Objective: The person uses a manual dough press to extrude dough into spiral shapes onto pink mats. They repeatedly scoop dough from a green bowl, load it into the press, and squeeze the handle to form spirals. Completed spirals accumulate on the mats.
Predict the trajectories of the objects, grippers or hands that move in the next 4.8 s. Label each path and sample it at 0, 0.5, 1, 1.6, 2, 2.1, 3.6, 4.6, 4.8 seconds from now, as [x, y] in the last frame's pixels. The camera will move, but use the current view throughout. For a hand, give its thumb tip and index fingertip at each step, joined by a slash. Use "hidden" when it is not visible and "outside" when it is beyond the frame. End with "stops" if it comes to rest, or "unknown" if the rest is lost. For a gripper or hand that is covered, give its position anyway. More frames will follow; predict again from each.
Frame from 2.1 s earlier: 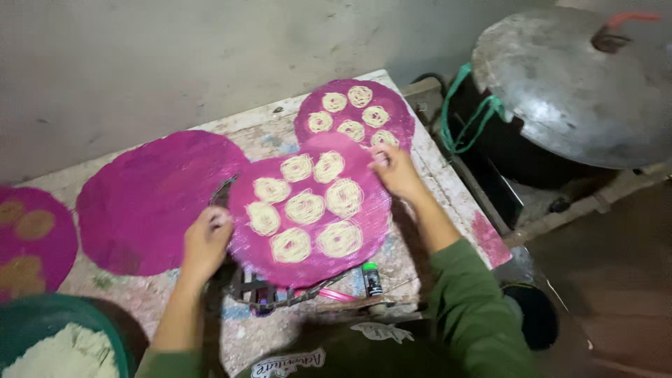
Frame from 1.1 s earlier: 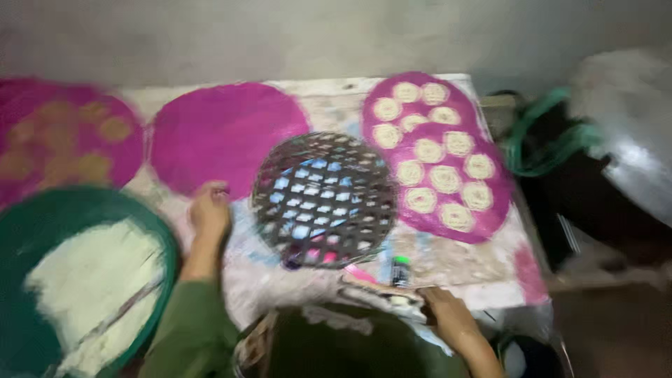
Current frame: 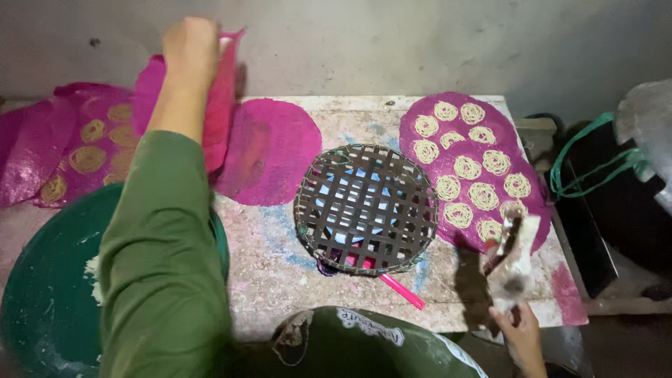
round glossy pink mat: [194, 105] [352, 181] [369, 196] [360, 182] stops
wooden dough press: [510, 275] [515, 262] [494, 226] [347, 201] [343, 204] [338, 196] [275, 248] [109, 277] [73, 279]
long flat spatula knife: [159, 308] [159, 308] [159, 308] [159, 308] [159, 308] [159, 308] [159, 308] [159, 308] [129, 304]
left hand: [234, 33]/[218, 30] [401, 211]/[395, 207] [416, 241]/[408, 231] [278, 168]/[294, 177] [281, 175]/[290, 188] [277, 167]/[285, 181] [306, 256]/[314, 240] [108, 318]/[138, 298] [94, 292]/[88, 275]
right hand: [491, 310]/[498, 303] [490, 298]/[500, 300] [486, 267]/[476, 258] [380, 203]/[396, 229] [368, 204]/[387, 222] [362, 200]/[374, 206] [325, 265]/[332, 231] [134, 210]/[114, 200] [173, 252]/[164, 248]

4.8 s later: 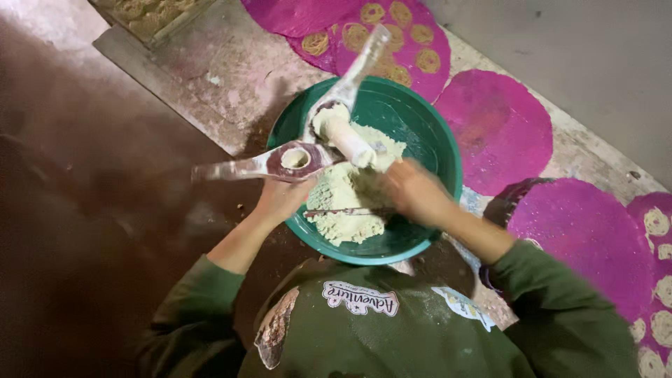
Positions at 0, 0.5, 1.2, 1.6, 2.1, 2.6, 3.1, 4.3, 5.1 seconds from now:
wooden dough press: [310, 152] [293, 156] [288, 139] [348, 170] [333, 164] [334, 162] [315, 150] [280, 103] [382, 227]
long flat spatula knife: [352, 212] [381, 159] [389, 191] [431, 161] [435, 157] [415, 164] [426, 136] [363, 188] [338, 199]
left hand: [320, 176]/[317, 156] [310, 165]/[292, 135] [310, 149]/[289, 116] [356, 190]/[350, 148] [343, 182]/[341, 145] [344, 175]/[348, 139] [329, 157]/[325, 118] [293, 125]/[274, 101] [384, 236]/[379, 217]
right hand: [388, 188]/[383, 178] [356, 164]/[349, 158] [383, 200]/[376, 203] [422, 172]/[416, 164] [435, 170]/[431, 167] [397, 178]/[388, 163] [422, 152]/[409, 143] [366, 192]/[350, 179] [442, 254]/[434, 231]

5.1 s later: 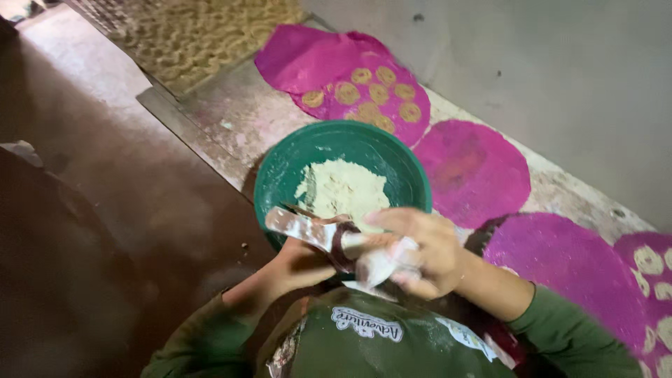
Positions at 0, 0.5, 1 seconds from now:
wooden dough press: [352, 247] [449, 283] outside
left hand: [359, 259]/[356, 243] [449, 307]/[457, 277] [497, 245]/[502, 241]
right hand: [397, 266]/[386, 243] [494, 359]/[453, 320] outside

